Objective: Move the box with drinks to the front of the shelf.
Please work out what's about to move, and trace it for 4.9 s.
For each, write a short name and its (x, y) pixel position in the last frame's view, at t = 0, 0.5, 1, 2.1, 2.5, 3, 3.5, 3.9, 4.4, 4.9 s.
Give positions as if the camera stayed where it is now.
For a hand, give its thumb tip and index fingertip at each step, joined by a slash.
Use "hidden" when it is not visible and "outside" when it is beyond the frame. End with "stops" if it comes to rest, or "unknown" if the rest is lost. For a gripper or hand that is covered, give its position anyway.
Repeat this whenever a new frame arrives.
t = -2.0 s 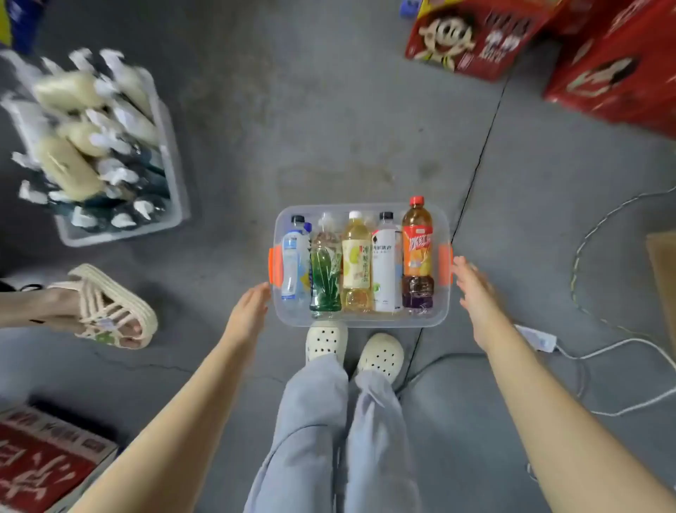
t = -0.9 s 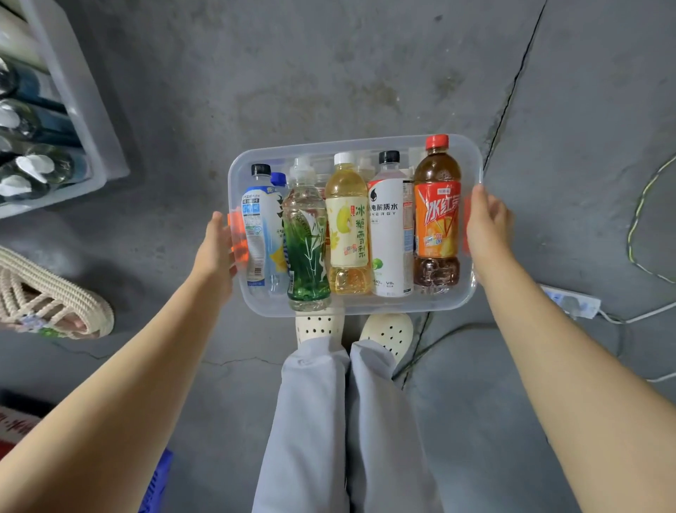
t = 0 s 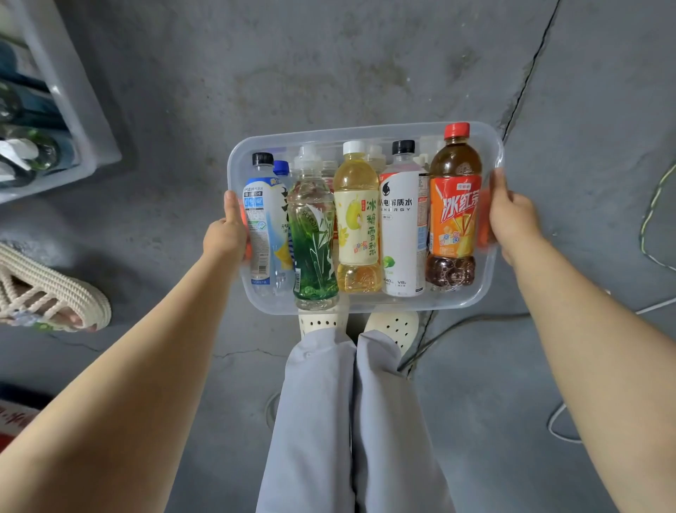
clear plastic box of drinks with orange handles: (365, 219) (363, 252) outside outside outside outside outside outside outside outside
iced black tea bottle with red label: (454, 207) (464, 245) hidden hidden hidden hidden hidden outside outside hidden
white Alien electrolyte water bottle: (404, 220) (407, 256) hidden hidden outside outside outside outside outside outside
left hand: (229, 190)/(251, 232) (218, 227)/(246, 271) unknown
right hand: (496, 167)/(477, 200) (506, 199)/(487, 235) unknown

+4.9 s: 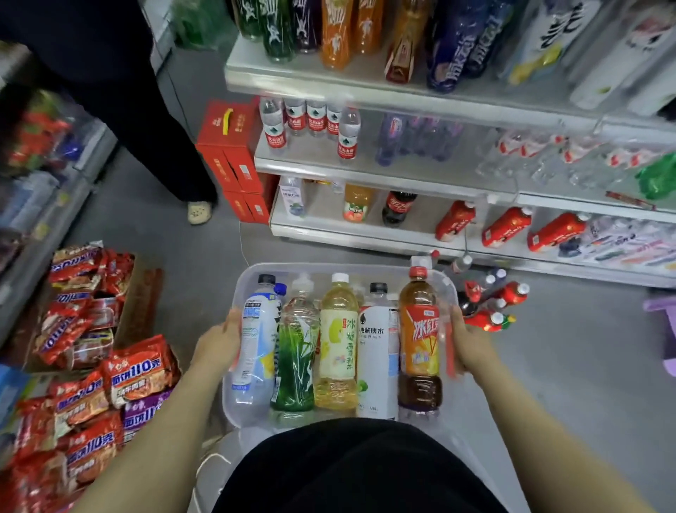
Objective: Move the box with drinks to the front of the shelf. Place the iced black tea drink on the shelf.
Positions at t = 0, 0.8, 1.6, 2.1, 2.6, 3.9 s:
clear plastic box of drinks with orange handles: (340, 347) (347, 314) (334, 312) (341, 290) stops
iced black tea bottle with red label: (419, 342) (412, 253) (374, 272) (372, 269) (371, 264) (409, 115)
white Alien electrolyte water bottle: (377, 352) (380, 292) (355, 297) (358, 290) (356, 283) (356, 283)
left hand: (235, 305)/(237, 335) (262, 244)/(260, 279) (279, 258)/(279, 281) unknown
right hand: (450, 294)/(444, 343) (435, 225)/(438, 263) (392, 260)/(389, 283) (386, 257)/(386, 275) (372, 257)/(384, 261) (426, 101)/(424, 100)

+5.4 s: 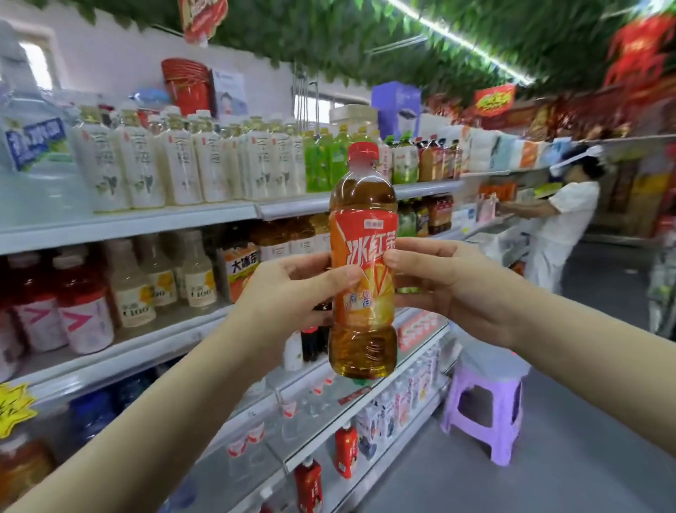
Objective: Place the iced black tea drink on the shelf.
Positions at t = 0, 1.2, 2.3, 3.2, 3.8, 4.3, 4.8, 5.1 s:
iced black tea bottle with red label: (363, 264) (518, 231) (464, 230) (436, 224) (429, 219) (428, 219) stops
left hand: (362, 273)/(357, 257) (547, 226)/(541, 218) (477, 221)/(473, 219) (445, 214)/(439, 209) (441, 216)/(432, 207) (438, 219)/(429, 209) (434, 221)/(425, 212) (433, 221)/(425, 213)
right hand: (388, 266)/(366, 255) (555, 221)/(541, 213) (479, 220)/(474, 216) (447, 208)/(444, 208) (441, 209)/(440, 206) (440, 211)/(440, 206) (437, 211)/(435, 207) (436, 215)/(433, 208)

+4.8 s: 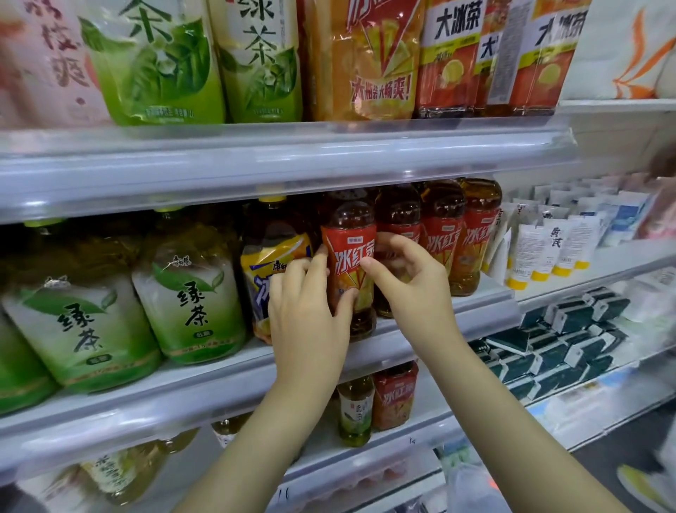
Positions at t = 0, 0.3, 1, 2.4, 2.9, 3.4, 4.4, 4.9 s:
left hand: (350, 290)/(319, 250) (348, 289)/(320, 255) (344, 305)/(335, 268) (346, 299)/(348, 239) (343, 300)/(340, 229) (341, 299)/(338, 226) unknown
right hand: (365, 256)/(370, 234) (362, 268)/(369, 234) (361, 316)/(367, 257) (357, 302)/(373, 243) (381, 287)/(411, 238) (387, 288)/(414, 235) outside unknown

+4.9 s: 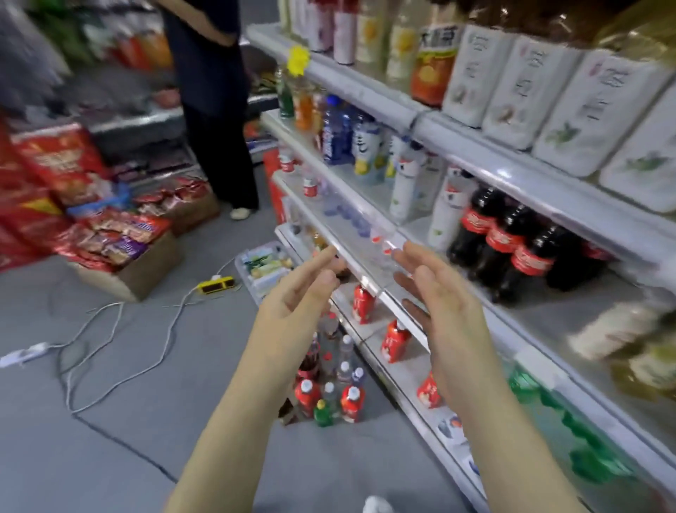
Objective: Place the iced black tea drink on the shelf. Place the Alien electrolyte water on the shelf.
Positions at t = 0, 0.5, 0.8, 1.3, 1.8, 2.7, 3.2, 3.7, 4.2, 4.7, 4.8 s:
white Alien electrolyte water bottle: hidden hidden hidden hidden (276, 282) (276, 282) (276, 282) (276, 282) (278, 282) (249, 204) (238, 184)
left hand: (338, 267)/(341, 246) (180, 237)/(192, 217) (65, 226)/(93, 207) (106, 196)/(114, 184) (144, 165)/(153, 163) (197, 199)/(201, 206) (232, 244)/(234, 252) (255, 266)/(256, 275) (250, 263)/(255, 271) (231, 193)/(240, 199) (219, 171)/(231, 173)
right hand: (413, 269)/(398, 246) (274, 220)/(261, 213) (177, 209)/(171, 203) (164, 176)/(172, 178) (202, 179)/(211, 181) (233, 212)/(236, 219) (259, 250)/(261, 261) (269, 277)/(269, 279) (268, 273)/(269, 283) (237, 187)/(241, 201) (227, 170)/(228, 179)

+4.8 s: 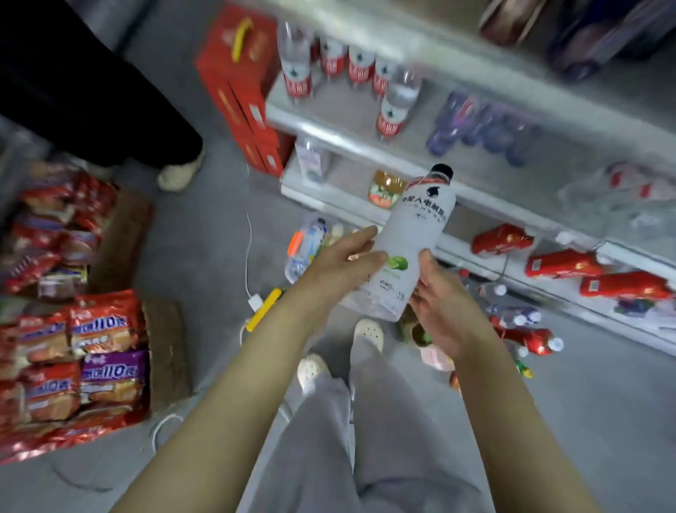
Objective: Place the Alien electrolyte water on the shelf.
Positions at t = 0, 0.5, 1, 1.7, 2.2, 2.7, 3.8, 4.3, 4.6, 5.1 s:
white Alien electrolyte water bottle: (407, 245) outside hidden hidden hidden hidden outside outside outside outside

